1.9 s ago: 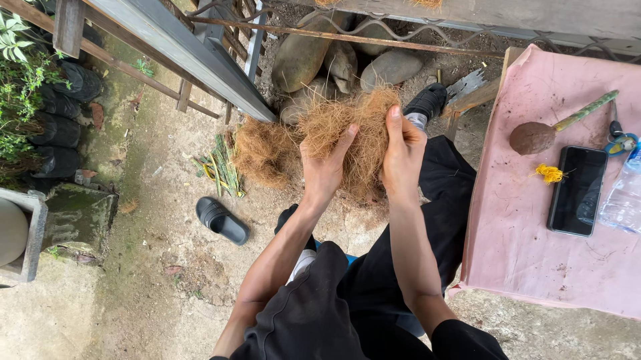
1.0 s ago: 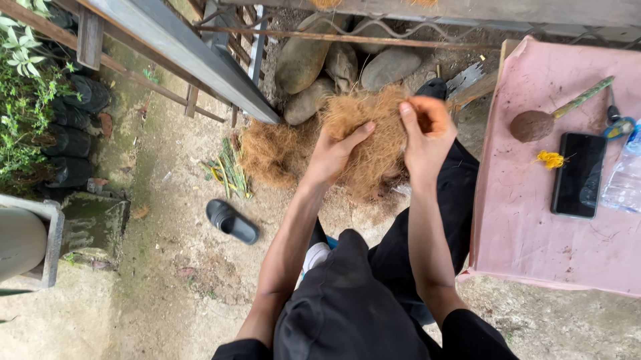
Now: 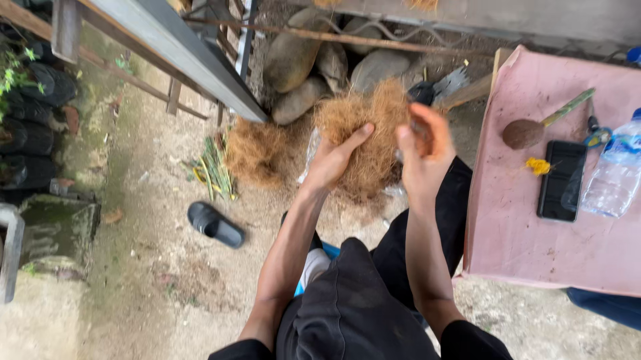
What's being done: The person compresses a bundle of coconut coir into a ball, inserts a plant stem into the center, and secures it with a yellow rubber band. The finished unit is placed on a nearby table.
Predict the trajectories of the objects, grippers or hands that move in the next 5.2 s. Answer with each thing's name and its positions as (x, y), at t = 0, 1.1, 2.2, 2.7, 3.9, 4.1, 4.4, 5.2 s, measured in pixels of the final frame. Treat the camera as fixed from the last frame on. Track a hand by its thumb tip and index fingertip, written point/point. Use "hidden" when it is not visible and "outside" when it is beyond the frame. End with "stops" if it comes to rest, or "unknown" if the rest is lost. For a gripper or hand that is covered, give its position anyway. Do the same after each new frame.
bundle of brown coconut coir: (366, 125) (373, 134) (383, 132) (386, 132) (371, 122) (376, 125) (372, 125) (423, 116)
left hand: (369, 128)/(366, 115) (355, 117)/(358, 122) (375, 129)/(370, 119) (384, 137)/(379, 135) (376, 129)/(378, 118) (385, 136)/(382, 123) (381, 135)/(377, 121) (377, 136)/(357, 131)
right hand: (402, 130)/(414, 112) (404, 128)/(409, 113) (400, 132)/(404, 118) (402, 131)/(407, 120) (388, 132)/(401, 113) (395, 133)/(403, 112) (402, 130)/(417, 109) (456, 126)/(466, 118)

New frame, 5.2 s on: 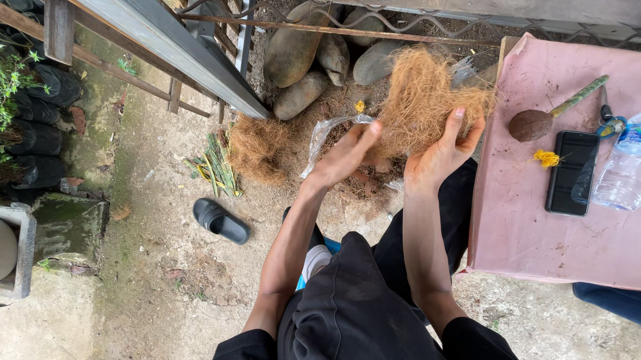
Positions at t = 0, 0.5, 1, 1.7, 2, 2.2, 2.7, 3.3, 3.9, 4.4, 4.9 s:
bundle of brown coconut coir: (426, 103) (399, 106) (378, 96) (384, 104) (384, 106) (393, 105) (366, 109) (372, 122) (378, 116) (380, 120) (384, 120)
left hand: (375, 126)/(357, 122) (373, 120)/(359, 100) (359, 115)/(348, 91) (350, 114)/(357, 103) (350, 110)/(360, 105) (342, 110)/(344, 106) (340, 111)/(337, 96) (352, 110)/(340, 97) (353, 115)/(353, 106) (372, 119)/(373, 108) (368, 114)/(373, 108)
right hand: (461, 113)/(472, 103) (429, 121)/(447, 112) (423, 123)/(437, 105) (425, 121)/(424, 96) (408, 112)/(413, 94) (414, 116)/(427, 99) (400, 118)/(442, 97) (393, 113)/(398, 106) (408, 108)/(397, 116) (410, 107)/(399, 117) (415, 106)/(400, 102)

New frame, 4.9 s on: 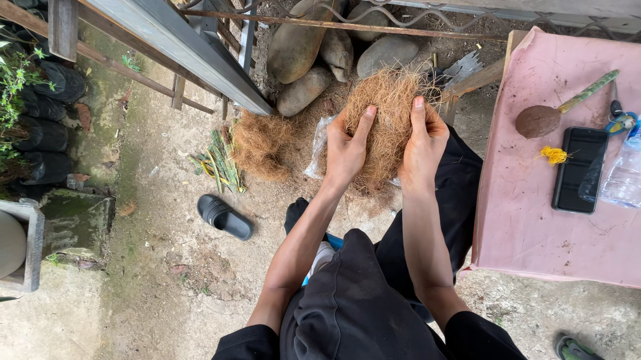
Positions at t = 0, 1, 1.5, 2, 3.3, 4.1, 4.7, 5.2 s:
bundle of brown coconut coir: (389, 116) (380, 120) (388, 124) (382, 137) (372, 116) (345, 97) (369, 107) (365, 107)
left hand: (372, 110)/(378, 104) (380, 117)/(383, 113) (385, 119)/(386, 116) (374, 125)/(370, 97) (334, 110)/(326, 98) (326, 107)/(343, 112) (356, 106)/(361, 101) (350, 110)/(355, 105)
right hand: (420, 102)/(405, 98) (419, 105)/(404, 103) (422, 99)/(419, 94) (423, 100)/(416, 114) (422, 104)/(398, 128) (424, 113)/(409, 95) (392, 103)/(384, 97) (393, 102)/(395, 91)

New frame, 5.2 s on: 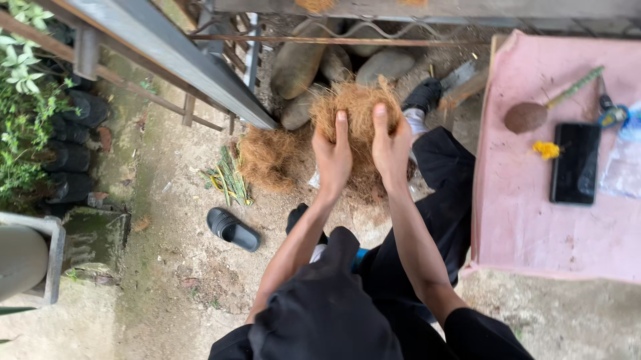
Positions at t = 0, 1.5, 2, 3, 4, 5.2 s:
bundle of brown coconut coir: (357, 113) (347, 118) (341, 116) (322, 118) (342, 118) (351, 115)
left hand: (342, 116)/(347, 112) (351, 122)/(346, 120) (356, 121)/(351, 118) (333, 121)/(332, 113) (346, 125)/(347, 118) (364, 121)/(363, 112)
right hand: (381, 107)/(384, 97) (375, 112)/(366, 116) (370, 111)/(365, 114) (348, 109)/(354, 123) (367, 106)/(370, 130) (384, 107)/(384, 127)

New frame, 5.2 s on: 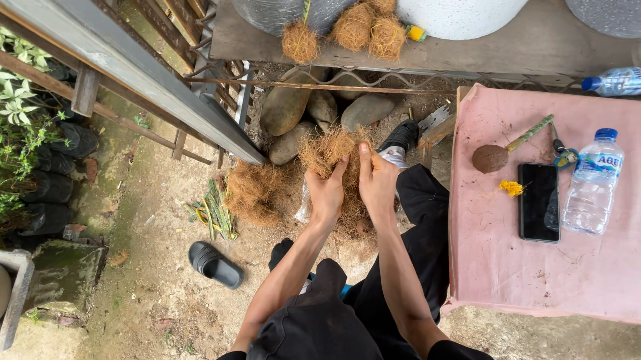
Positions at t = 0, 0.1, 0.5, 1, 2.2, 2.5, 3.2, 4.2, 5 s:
bundle of brown coconut coir: (333, 152) (334, 153) (335, 151) (339, 158) (354, 157) (359, 154) (363, 159) (375, 137) (359, 153)
left hand: (345, 158)/(343, 150) (344, 159)/(342, 152) (347, 158)/(348, 150) (346, 165)/(340, 157) (347, 158)/(332, 148) (352, 160)/(343, 152) (345, 160)/(342, 160) (316, 153)/(334, 147) (338, 135)/(376, 134)
right hand: (363, 145)/(364, 164) (364, 146)/(363, 164) (361, 146)/(361, 163) (369, 145)/(363, 168) (363, 156)/(364, 150) (365, 153)/(366, 149) (362, 160)/(365, 151) (364, 152)/(377, 148) (383, 155)/(392, 135)

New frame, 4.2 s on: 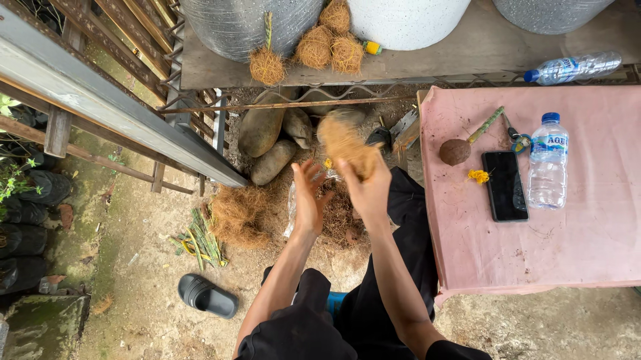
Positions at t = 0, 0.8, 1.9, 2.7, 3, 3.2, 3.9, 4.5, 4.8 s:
bundle of brown coconut coir: (347, 145) (334, 162) (389, 155) (347, 166) (339, 166) (339, 166) (329, 170) (335, 172) (334, 174)
soil ball with green plant stem: (456, 151) (456, 151) (456, 149) (378, 156) (364, 157) (360, 155) (340, 147) (354, 157) (353, 160)
left hand: (292, 166)/(310, 160) (312, 148)/(348, 143) (372, 134)/(405, 138) (337, 149)/(364, 138) (328, 154)/(353, 141) (325, 154)/(351, 140) (316, 146)/(346, 135) (320, 153)/(346, 143) (318, 153)/(341, 144)
right hand: (339, 161)/(350, 155) (356, 160)/(361, 141) (436, 151)/(464, 135) (354, 167)/(379, 142) (344, 171)/(364, 140) (344, 171)/(364, 136) (352, 203)/(390, 131) (363, 180)/(377, 133) (366, 182)/(368, 140)

